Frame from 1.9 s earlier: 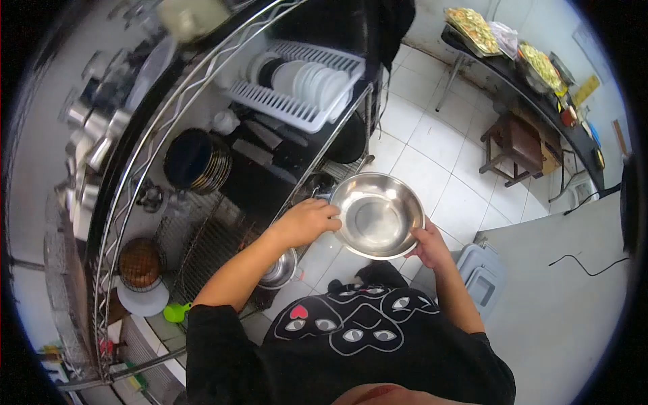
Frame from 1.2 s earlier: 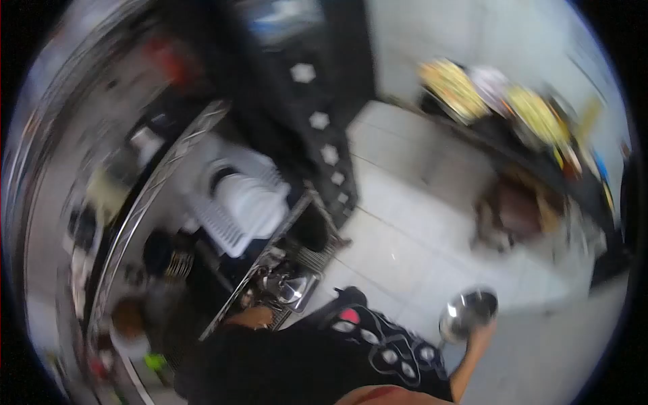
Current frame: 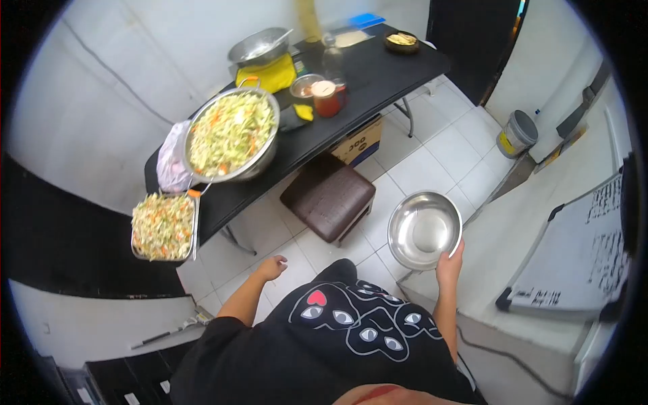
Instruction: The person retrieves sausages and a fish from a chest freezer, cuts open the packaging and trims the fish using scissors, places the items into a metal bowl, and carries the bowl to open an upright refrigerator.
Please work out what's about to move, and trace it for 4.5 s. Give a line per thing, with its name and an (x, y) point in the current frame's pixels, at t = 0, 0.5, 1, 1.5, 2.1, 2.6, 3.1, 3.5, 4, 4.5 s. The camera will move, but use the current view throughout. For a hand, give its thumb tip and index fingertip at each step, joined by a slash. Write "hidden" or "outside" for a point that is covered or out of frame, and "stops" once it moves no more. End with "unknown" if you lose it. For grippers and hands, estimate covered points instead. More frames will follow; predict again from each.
round stainless steel bowl: (424, 231) (480, 170) (527, 123) (553, 105) (592, 146) (620, 178) hidden hidden hidden (623, 197)
left hand: (286, 268)/(284, 262) (364, 158)/(364, 157) (459, 111)/(459, 110) (481, 88)/(480, 88) (572, 129)/(573, 132) (597, 165)/(598, 169) (621, 199)/(617, 204) unknown
right hand: (446, 253)/(460, 234) (487, 203)/(499, 203) (530, 153)/(537, 158) (555, 127)/(561, 135) (592, 162)/(593, 174) (609, 196)/(609, 208) (618, 209)/(616, 221) (621, 222)/(619, 234) unknown

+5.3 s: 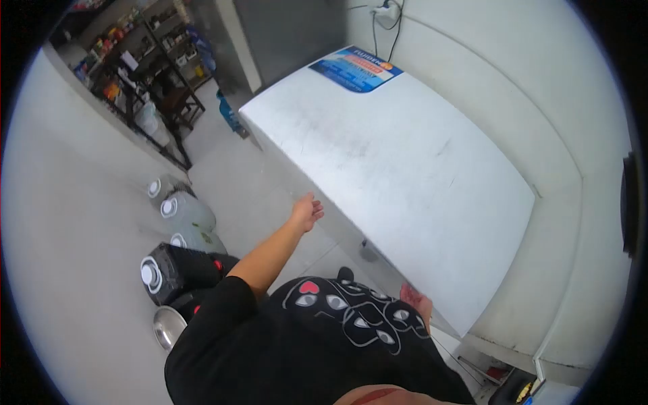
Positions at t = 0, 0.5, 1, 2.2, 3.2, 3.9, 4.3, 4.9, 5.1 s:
white chest freezer lid: (410, 177) (406, 157) (406, 120) (470, 90) (485, 102) (499, 132) (505, 146) (533, 176) (533, 176)
left hand: (310, 193)/(315, 196) (300, 184)/(321, 187) (311, 115)/(336, 128) unknown
right hand: (419, 289)/(412, 283) (433, 272)/(429, 270) (450, 291)/(451, 289) (506, 81)/(504, 57) (526, 49)/(525, 49) unknown

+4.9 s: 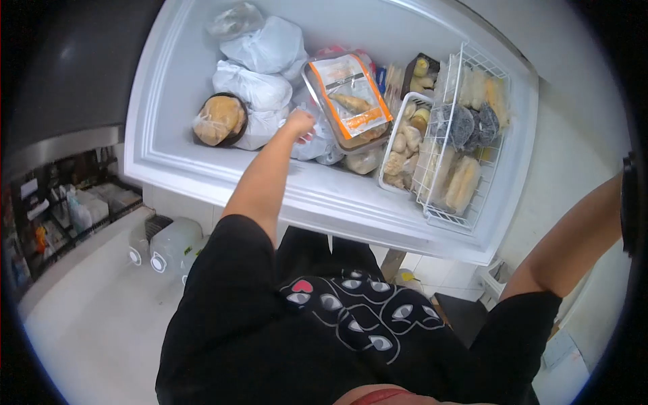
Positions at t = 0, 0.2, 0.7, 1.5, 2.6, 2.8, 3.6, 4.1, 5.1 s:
orange and white fish packet: (349, 96) (349, 96) (349, 97) (343, 98) (337, 112) (327, 120) (281, 118) stops
clear bag of sausages: hidden hidden hidden (377, 112) (377, 112) (377, 112) (368, 119) stops
left hand: (313, 122)/(315, 123) (332, 116)/(335, 120) (334, 110)/(332, 112) (321, 132)/(319, 137) (325, 117)/(320, 123) (316, 120)/(313, 124) (252, 156)/(243, 142) (247, 160)/(244, 148) (245, 161)/(245, 152)

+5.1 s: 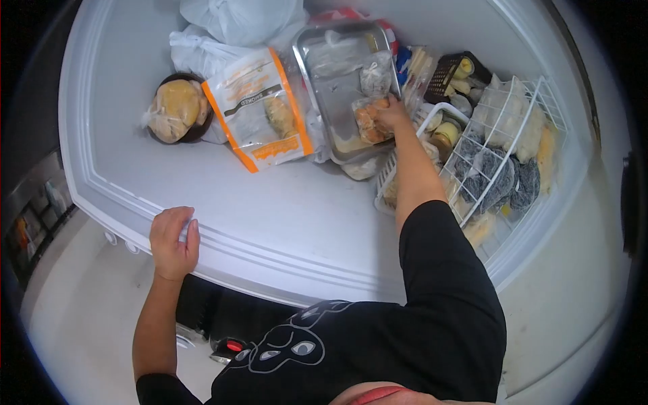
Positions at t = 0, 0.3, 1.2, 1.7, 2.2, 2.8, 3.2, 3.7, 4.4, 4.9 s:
clear bag of sausages: (373, 119) (374, 125) (363, 167) (402, 295) (286, 342) (232, 394) (252, 397) (246, 385) (227, 365) (216, 375)
small clear bag of grey seafood: hidden hidden hidden hidden hidden hidden (239, 383) (227, 354) (223, 353) hidden
left hand: (191, 222)/(189, 212) (191, 222)/(190, 214) (226, 179)/(226, 172) (332, 237)/(403, 222) (227, 339)/(237, 308) (223, 398)/(208, 386) (256, 394)/(246, 386) (257, 389)/(249, 382) (232, 367)/(231, 368) (193, 370)/(189, 370)
right hand: (375, 114)/(392, 96) (376, 122)/(379, 108) (386, 178)/(383, 164) (435, 304)/(456, 320) (346, 392)/(334, 381) (234, 403)/(211, 391) (237, 400)/(235, 392) (220, 368)/(220, 361) (174, 314)/(174, 309) (157, 279)/(161, 275)

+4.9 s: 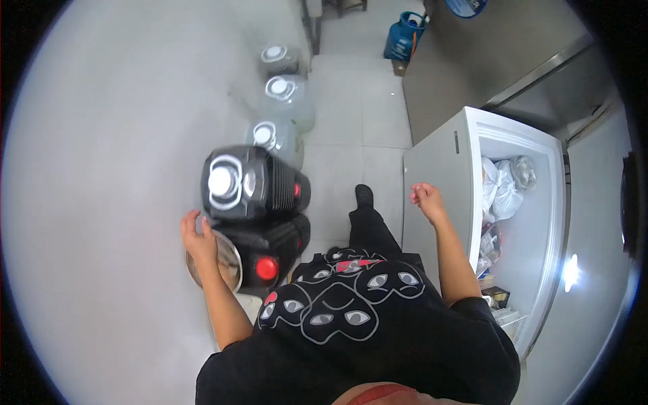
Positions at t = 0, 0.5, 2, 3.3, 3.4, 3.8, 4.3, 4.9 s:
left hand: (202, 219)/(197, 212) (277, 89)/(276, 90) outside outside outside outside (535, 12)/(536, 13) (555, 31)/(554, 32)
right hand: (416, 188)/(412, 189) (444, 71)/(456, 74) outside outside outside outside (550, 22)/(551, 23) (575, 47)/(576, 48)

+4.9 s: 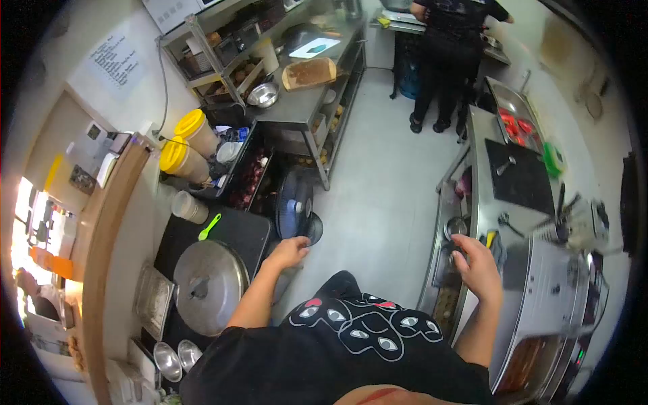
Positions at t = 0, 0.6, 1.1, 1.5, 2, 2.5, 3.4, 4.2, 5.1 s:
black scissors with red pivot: hidden hidden hidden hidden hidden hidden hidden (306, 9) (315, 298)
left hand: (307, 251)/(307, 242) (351, 96)/(351, 94) (333, 89)/(332, 92) (336, 118)/(334, 123) (358, 115)/(356, 120) (364, 112)/(360, 118) (385, 111)/(384, 116) (393, 134)/(392, 140) (331, 327)/(325, 327)
right hand: (458, 254)/(459, 238) (431, 74)/(428, 68) (370, 13)/(366, 10) outside outside outside outside outside (306, 263)/(301, 277)

